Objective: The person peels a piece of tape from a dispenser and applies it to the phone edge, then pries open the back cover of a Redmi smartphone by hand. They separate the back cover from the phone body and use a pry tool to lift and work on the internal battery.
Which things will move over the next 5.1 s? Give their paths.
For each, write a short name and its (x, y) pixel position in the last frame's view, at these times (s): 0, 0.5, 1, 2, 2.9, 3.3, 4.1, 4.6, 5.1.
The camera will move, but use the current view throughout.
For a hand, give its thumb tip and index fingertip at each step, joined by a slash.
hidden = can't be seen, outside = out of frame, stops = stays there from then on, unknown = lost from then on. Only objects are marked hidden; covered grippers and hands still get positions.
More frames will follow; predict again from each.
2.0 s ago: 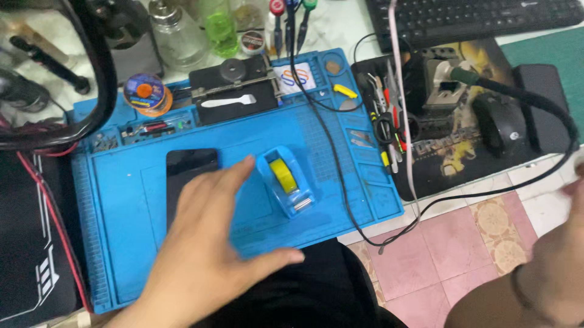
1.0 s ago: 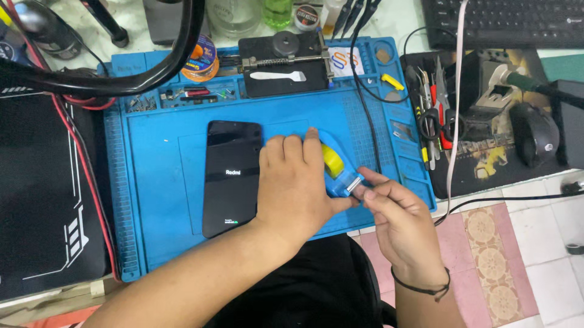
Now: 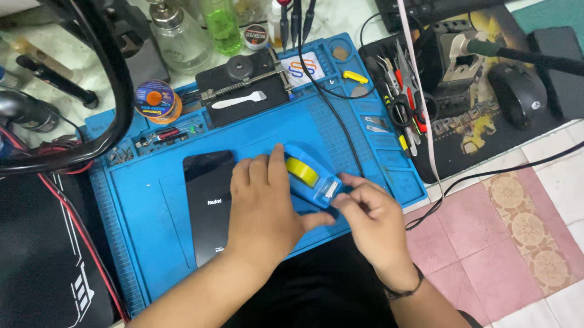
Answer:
blue Redmi smartphone: (210, 206) (210, 206) (210, 206) (216, 217) (230, 245) (232, 244) (244, 256) (243, 254) (254, 196)
blue tape dispenser with yellow roll: (308, 177) (293, 175) stops
small piece of clear tape: (336, 200) (333, 257) (315, 239) (279, 207) (270, 247) hidden hidden hidden hidden
left hand: (328, 220)/(275, 145) (326, 268)/(311, 228) (315, 298)/(307, 281) (252, 238)/(174, 178) (278, 275)/(183, 209) (280, 272)/(180, 215) (287, 302)/(216, 212) (294, 286)/(210, 208) (230, 249)/(164, 208)
right hand: (342, 198)/(347, 212) (349, 264)/(340, 260) (326, 295)/(325, 275) (293, 210)/(284, 210) (281, 248)/(276, 246) (279, 251)/(280, 243) (281, 250)/(275, 237) (285, 252)/(282, 225) (296, 231)/(306, 191)

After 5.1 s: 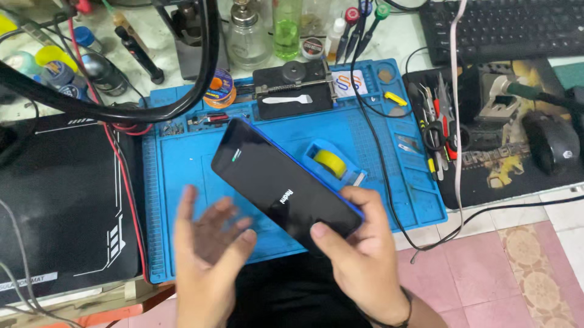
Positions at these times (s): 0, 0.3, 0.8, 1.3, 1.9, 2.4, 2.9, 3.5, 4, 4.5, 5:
blue Redmi smartphone: (286, 187) (236, 199) (240, 198) (238, 192) (244, 193) (244, 193) (245, 192) (233, 191) (229, 203) (232, 211) (211, 211)
blue tape dispenser with yellow roll: (332, 167) (332, 167) (401, 112) (387, 94) stops
left hand: (254, 231)/(202, 183) (249, 204)/(232, 186) (257, 207)/(231, 175) (266, 200)/(228, 167) (276, 201)/(236, 162) (279, 204)/(237, 164) (287, 201)/(227, 165) (260, 196)/(219, 163) (246, 209)/(222, 175) (246, 221)/(221, 182) (222, 224)/(197, 181)
right hand: (315, 229)/(331, 194) (292, 249)/(303, 210) (377, 143)/(415, 139) (321, 200)/(317, 184) (300, 236)/(297, 230) (298, 237)/(300, 231) (303, 231)/(305, 225) (309, 201)/(307, 189) outside (336, 154)/(340, 144) (377, 116)/(410, 98)

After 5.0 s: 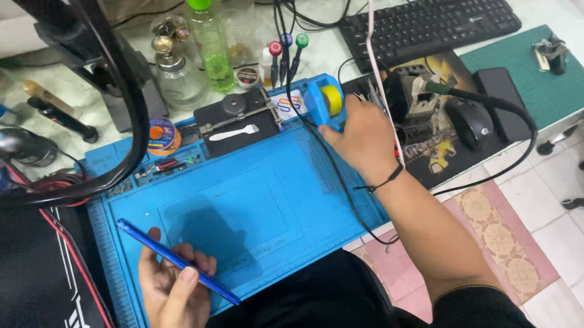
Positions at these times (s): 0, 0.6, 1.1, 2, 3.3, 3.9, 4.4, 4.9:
blue Redmi smartphone: (178, 261) (176, 261) (183, 256) (185, 256) (190, 250) stops
blue tape dispenser with yellow roll: (326, 103) (323, 71) stops
yellow-handled SIM ejector pin: hidden (334, 109) (332, 101) (316, 184) (293, 236) (260, 251) (260, 253) (236, 279)
left hand: (193, 271)/(156, 232) (192, 273)/(155, 232) (199, 266)/(162, 231) (201, 266)/(165, 234) (216, 257)/(173, 227) (224, 252)/(171, 222) stops
right hand: (324, 128)/(348, 106) (355, 121)/(357, 108) (342, 105)/(343, 102) (320, 191)/(314, 183) (289, 242)/(284, 230) (262, 256)/(263, 237) (264, 255)/(266, 238) (240, 273)/(240, 259)

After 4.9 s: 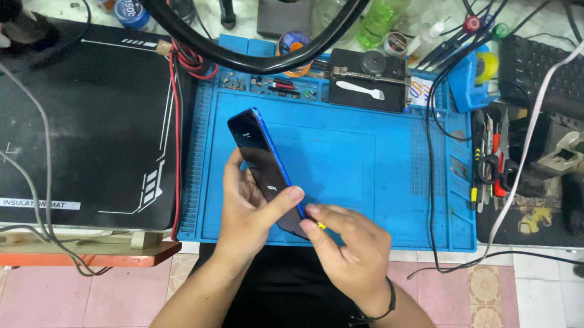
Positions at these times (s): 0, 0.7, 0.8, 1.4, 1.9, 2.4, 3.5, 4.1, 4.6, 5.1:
blue Redmi smartphone: (269, 173) (277, 166) (279, 164) (282, 166) (273, 160) (271, 159) (262, 168) stops
yellow-handled SIM ejector pin: (320, 224) (472, 80) (454, 96) (450, 103) stops
SIM card tray: hidden hidden hidden hidden (314, 200) (324, 194) (352, 117) stops
left hand: (298, 193)/(260, 143) (309, 182)/(260, 140) (312, 179)/(260, 140) (302, 174)/(256, 132) (290, 164)/(254, 118) (288, 159)/(262, 119) (284, 181)/(255, 132) (287, 184)/(252, 129) (288, 182)/(241, 120) (287, 182)/(245, 121)
right hand: (306, 221)/(316, 208) (464, 87)/(477, 75) (461, 90)/(473, 77) (327, 208)/(323, 193) (318, 198)/(308, 194) (333, 191)/(319, 190) (327, 184)/(321, 174) (303, 223)/(297, 215) stops

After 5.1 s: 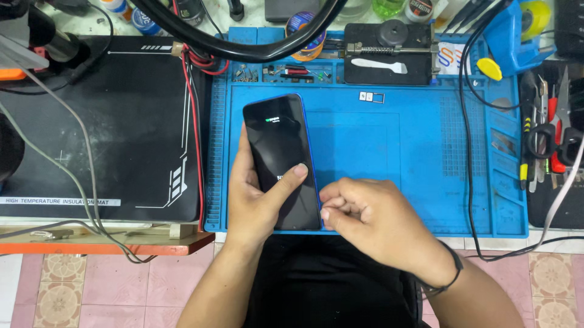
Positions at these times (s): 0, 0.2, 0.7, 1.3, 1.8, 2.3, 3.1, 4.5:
blue Redmi smartphone: (281, 162) (282, 163) (289, 168) (296, 173) (305, 178) (328, 146) (354, 180) (313, 152)
left hand: (305, 171)/(260, 113) (306, 173)/(258, 113) (311, 181)/(264, 114) (316, 187)/(274, 118) (322, 195)/(283, 121) (347, 188)/(305, 82) (366, 211)/(359, 136) (353, 179)/(316, 139)
right hand: (325, 214)/(322, 204) (323, 216)/(323, 206) (324, 210)/(315, 187) (327, 196)/(325, 117) (341, 160)/(335, 118) (366, 166)/(377, 124) (398, 214)/(390, 177) (363, 220)/(365, 194)

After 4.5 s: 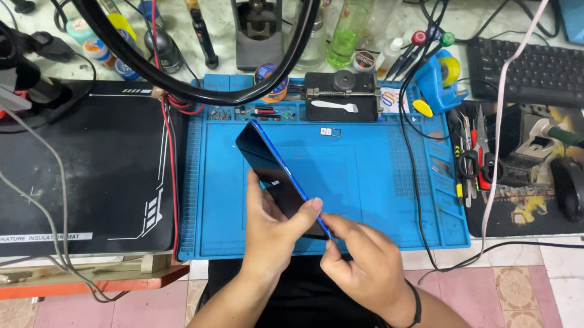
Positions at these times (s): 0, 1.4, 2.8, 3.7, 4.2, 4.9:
blue Redmi smartphone: (282, 180) (296, 186) (310, 191) (307, 200) (308, 197) (311, 195)
left hand: (318, 203)/(284, 169) (315, 211)/(280, 148) (316, 241)/(292, 156) (317, 245)/(305, 163) (318, 243)/(301, 158) (309, 243)/(298, 157)
right hand: (330, 241)/(329, 216) (319, 238)/(319, 221) (342, 199)/(341, 156) (340, 210)/(348, 151) (334, 211)/(346, 156) (355, 199)/(352, 166)

